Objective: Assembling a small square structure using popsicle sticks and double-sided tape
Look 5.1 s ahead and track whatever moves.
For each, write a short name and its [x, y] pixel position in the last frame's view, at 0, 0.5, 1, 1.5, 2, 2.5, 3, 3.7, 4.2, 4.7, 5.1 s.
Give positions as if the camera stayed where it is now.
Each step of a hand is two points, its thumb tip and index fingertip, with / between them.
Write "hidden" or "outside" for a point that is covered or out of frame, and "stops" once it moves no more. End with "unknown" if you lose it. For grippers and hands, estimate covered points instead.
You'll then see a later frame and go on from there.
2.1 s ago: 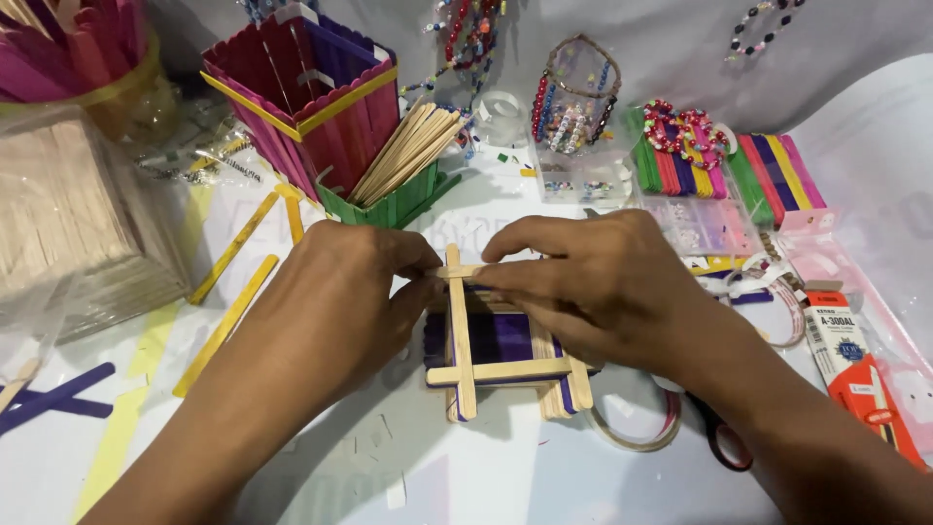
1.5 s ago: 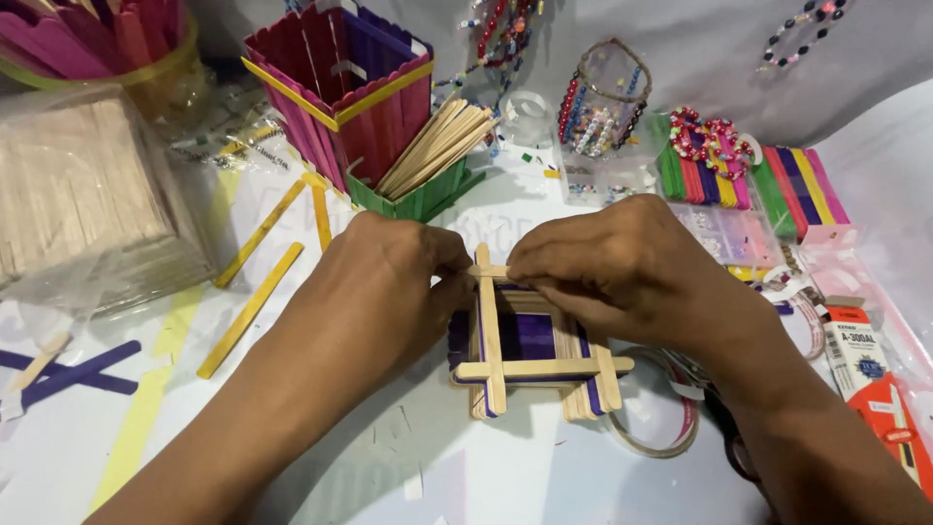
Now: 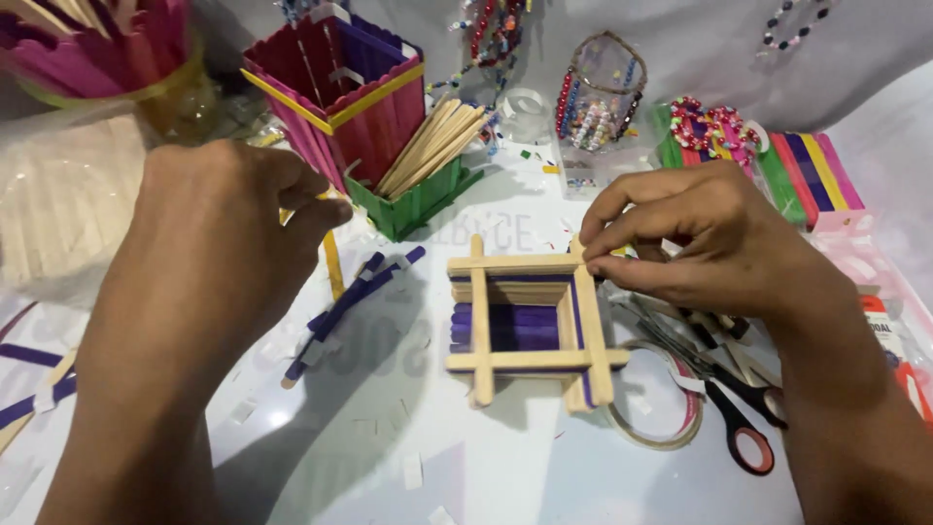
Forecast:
plain wooden popsicle stick: hidden hidden hidden hidden hidden [726, 239] [586, 296] [437, 164] [420, 145] [447, 177] [521, 277]
roll of white double-sided tape: [652, 394] [652, 394] [652, 394] [652, 394] [652, 394] [652, 394] [652, 394] [652, 394] [652, 394] [751, 411] [644, 306]
left hand: [324, 206]/[322, 209] [179, 129]/[188, 160] [392, 166]/[471, 64] [466, 194]/[485, 169] [473, 207]/[482, 184] [500, 233]/[503, 215] [585, 357]/[583, 362] [455, 185]/[467, 182] [445, 163]/[454, 174] [459, 205]/[462, 212] [573, 335]/[585, 234]
right hand: [591, 269]/[583, 259] [626, 230]/[621, 217] [751, 262]/[743, 249] [756, 264]/[739, 277] [703, 299]/[702, 274] [732, 220]/[729, 214] [653, 235]/[646, 237] [746, 292]/[714, 250] [707, 357]/[691, 351] [750, 356]/[739, 348] [671, 260]/[706, 234]

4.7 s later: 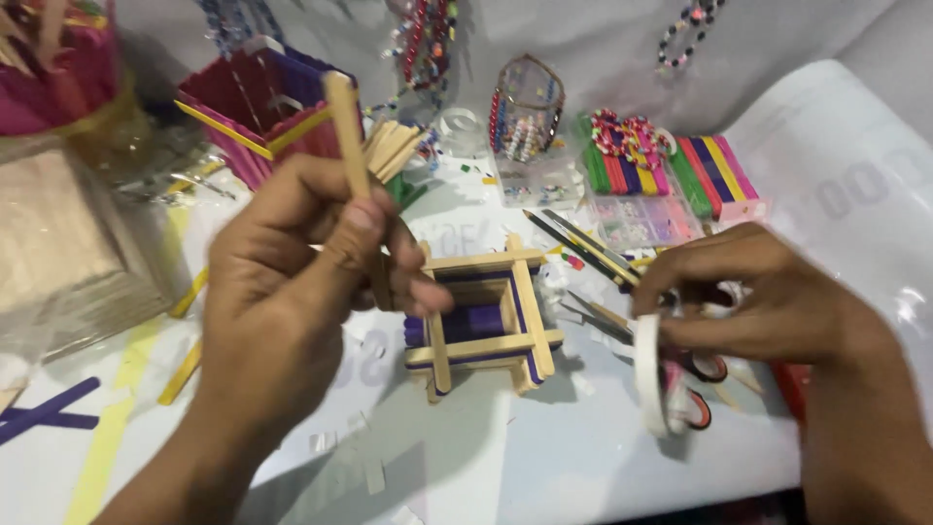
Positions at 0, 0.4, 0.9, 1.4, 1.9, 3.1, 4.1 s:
plain wooden popsicle stick: [362, 190] [437, 273] [395, 237] [362, 257] [358, 328] [336, 330] [435, 265]
roll of white double-sided tape: [659, 375] [547, 289] [503, 316] [564, 390] [472, 390] [478, 363] [587, 343]
left hand: [374, 213]/[380, 220] [482, 316]/[492, 231] [445, 249]/[465, 289] [447, 283]/[468, 251] [498, 330]/[486, 336] [477, 298]/[471, 301] [446, 271]/[451, 209]
right hand: [652, 327]/[642, 321] [562, 246]/[584, 222] [588, 275]/[549, 222] [573, 372]/[511, 312] [520, 360]/[482, 263] [491, 305]/[490, 296] [548, 293]/[568, 302]

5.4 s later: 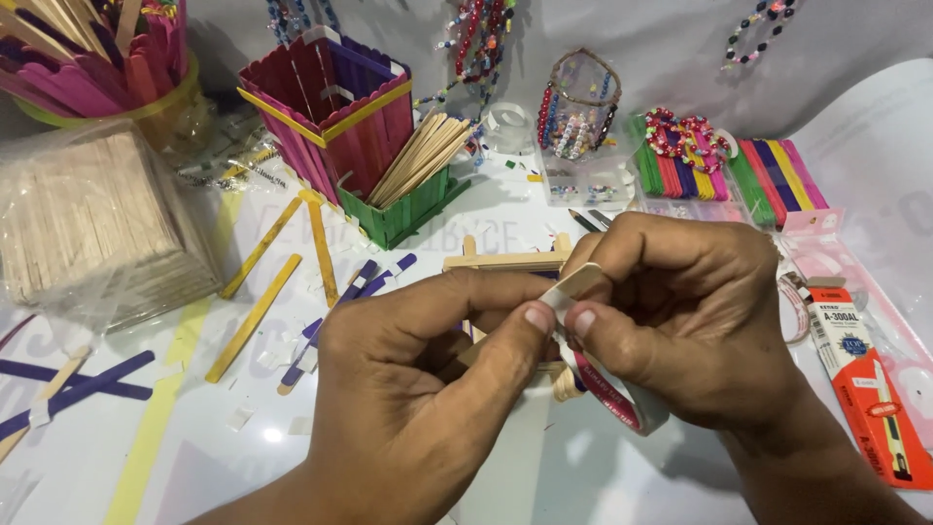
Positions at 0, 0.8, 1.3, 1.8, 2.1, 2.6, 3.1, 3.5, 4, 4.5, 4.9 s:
plain wooden popsicle stick: [525, 318] [520, 307] [521, 311] [526, 313] [531, 306] [544, 329] [584, 335] [560, 328] [559, 369] [531, 445] [499, 415]
roll of white double-sided tape: [612, 376] [603, 376] [600, 379] [601, 376] [608, 372] [624, 392] [645, 405] [656, 399] [648, 428] [549, 467] [498, 480]
black scissors with red-lined handles: [791, 435] [791, 435] [791, 435] [791, 435] [791, 435] [791, 435] [791, 435] [791, 435] [791, 435] [791, 435] [698, 367]
left hand: [544, 312]/[568, 306] [529, 310]/[559, 286] [528, 310]/[558, 288] [538, 311]/[567, 292] [537, 304]/[565, 297] [532, 310]/[550, 300] [581, 355]/[583, 324] [566, 338]/[568, 340] [577, 365]/[555, 389] [524, 460]/[506, 484] [476, 424]/[474, 438]
right hand: [567, 312]/[580, 320] [559, 314]/[592, 329] [555, 315]/[587, 329] [557, 308]/[567, 314] [545, 309]/[555, 309] [557, 330]/[569, 324] [592, 332]/[608, 315] [569, 334]/[586, 325] [577, 363]/[578, 342] [758, 314]/[761, 274] [746, 418]/[737, 358]

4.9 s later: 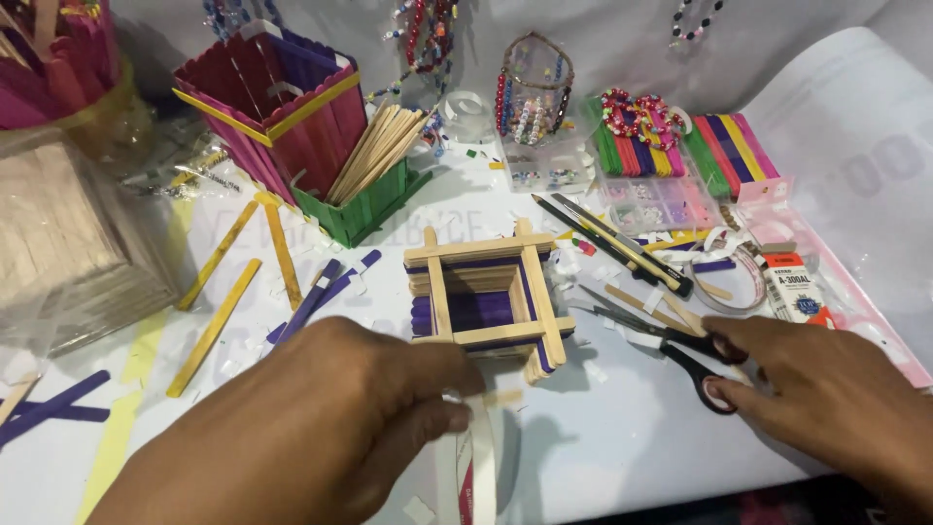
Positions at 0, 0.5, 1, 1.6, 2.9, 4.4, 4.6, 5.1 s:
plain wooden popsicle stick: [474, 403] [451, 393] [442, 362] [444, 407] [430, 452] hidden outside [579, 422]
roll of white double-sided tape: [475, 467] [455, 473] [450, 461] [440, 484] [441, 514] [544, 461] [544, 461] [549, 476]
black scissors with red-lined handles: [668, 340] [689, 343] [756, 326] [636, 448] [566, 463] [748, 375] [708, 353] [709, 363]
left hand: [450, 414]/[450, 428] [445, 396]/[460, 397] [454, 380]/[484, 380] [409, 425]/[497, 397] [349, 456]/[504, 450] outside outside [587, 442]/[616, 377]
right hand: [718, 385]/[707, 329] [758, 385]/[734, 344] [794, 385]/[743, 349] [713, 497]/[668, 463] [674, 522]/[617, 448] [795, 436]/[739, 367] [775, 397]/[759, 345] [600, 439]/[621, 440]

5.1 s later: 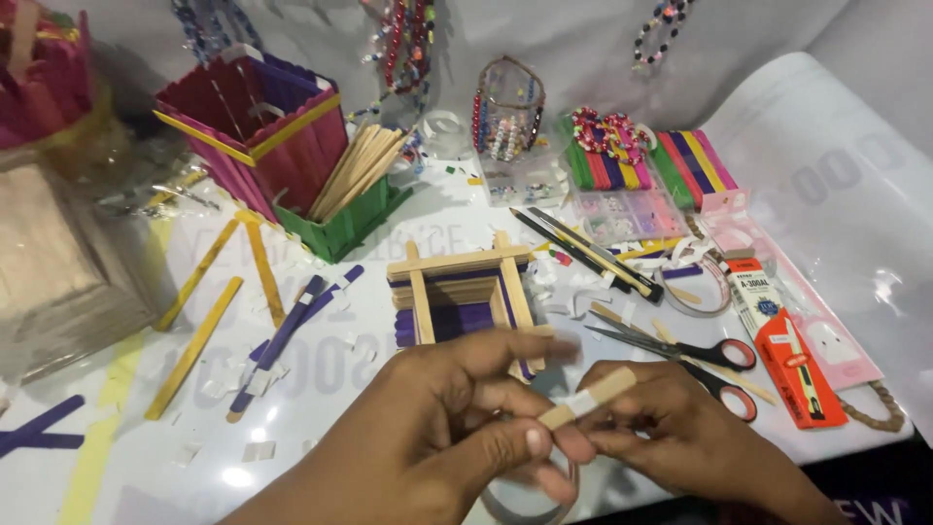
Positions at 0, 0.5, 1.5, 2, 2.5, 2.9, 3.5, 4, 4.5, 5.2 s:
plain wooden popsicle stick: [551, 420] [502, 352] [503, 371] [595, 443] [472, 391] [513, 403] [492, 419] [460, 402] [439, 353] [467, 310]
roll of white double-sided tape: [528, 478] [680, 500] [590, 418] [615, 420] [560, 454] [584, 447] [595, 438] [569, 484] [598, 475] [526, 378]
left hand: [558, 437]/[584, 377] [503, 346]/[499, 332] [541, 387]/[518, 370] outside/[588, 449] [559, 446]/[534, 427] [557, 448]/[547, 404] [580, 474]/[574, 450] [561, 397]/[565, 390] [449, 307]/[455, 323] [480, 317]/[487, 275]
right hand: [576, 441]/[595, 440] [752, 460]/[715, 440] [600, 420]/[610, 419] [629, 381]/[651, 403] [530, 457]/[545, 446] [534, 450]/[564, 440] [594, 438]/[589, 335] [595, 428]/[585, 415] [545, 375]/[586, 386] [523, 310]/[535, 319]

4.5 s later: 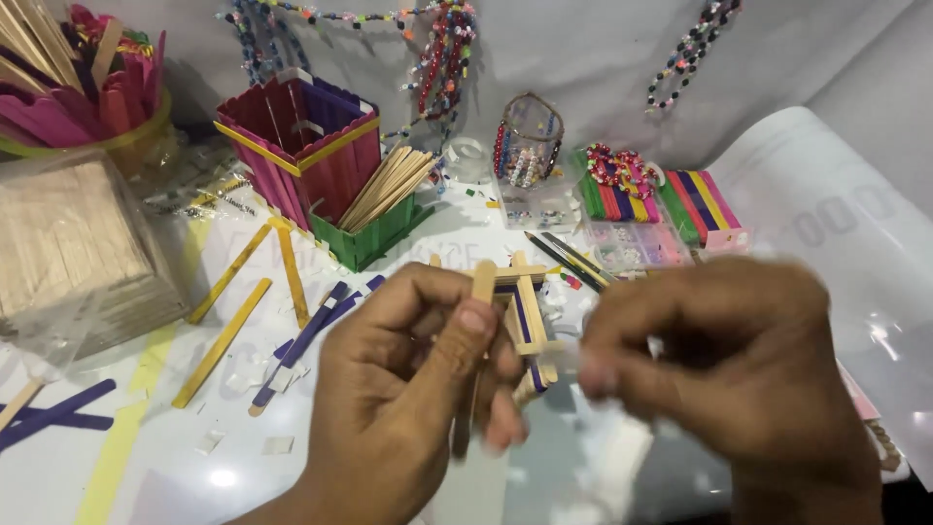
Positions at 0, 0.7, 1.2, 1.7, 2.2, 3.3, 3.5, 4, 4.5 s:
plain wooden popsicle stick: [472, 354] [494, 319] [499, 313] [502, 316] [499, 318] [512, 327] [513, 338] [539, 355] [533, 388]
roll of white double-sided tape: [620, 459] [551, 386] [541, 386] [540, 393] [534, 396] [539, 389] [544, 397] hidden hidden
black scissors with red-lined handles: [705, 354] [705, 354] [705, 354] [705, 354] [705, 354] [705, 354] [705, 354] [705, 354] [688, 371]
left hand: [484, 313]/[487, 328] [506, 326]/[513, 289] [505, 320]/[511, 292] [509, 320]/[512, 310] [505, 320]/[511, 307] [518, 329]/[516, 325] [519, 336]/[522, 331] [546, 380]/[543, 359] [539, 391]/[530, 392]
right hand: [570, 376]/[604, 390] [546, 321]/[555, 331] [536, 319]/[540, 326] [531, 325]/[540, 334] [530, 333]/[538, 341] [533, 333]/[545, 340] [535, 339]/[549, 349] [546, 349]/[547, 356] [542, 387]/[536, 383]

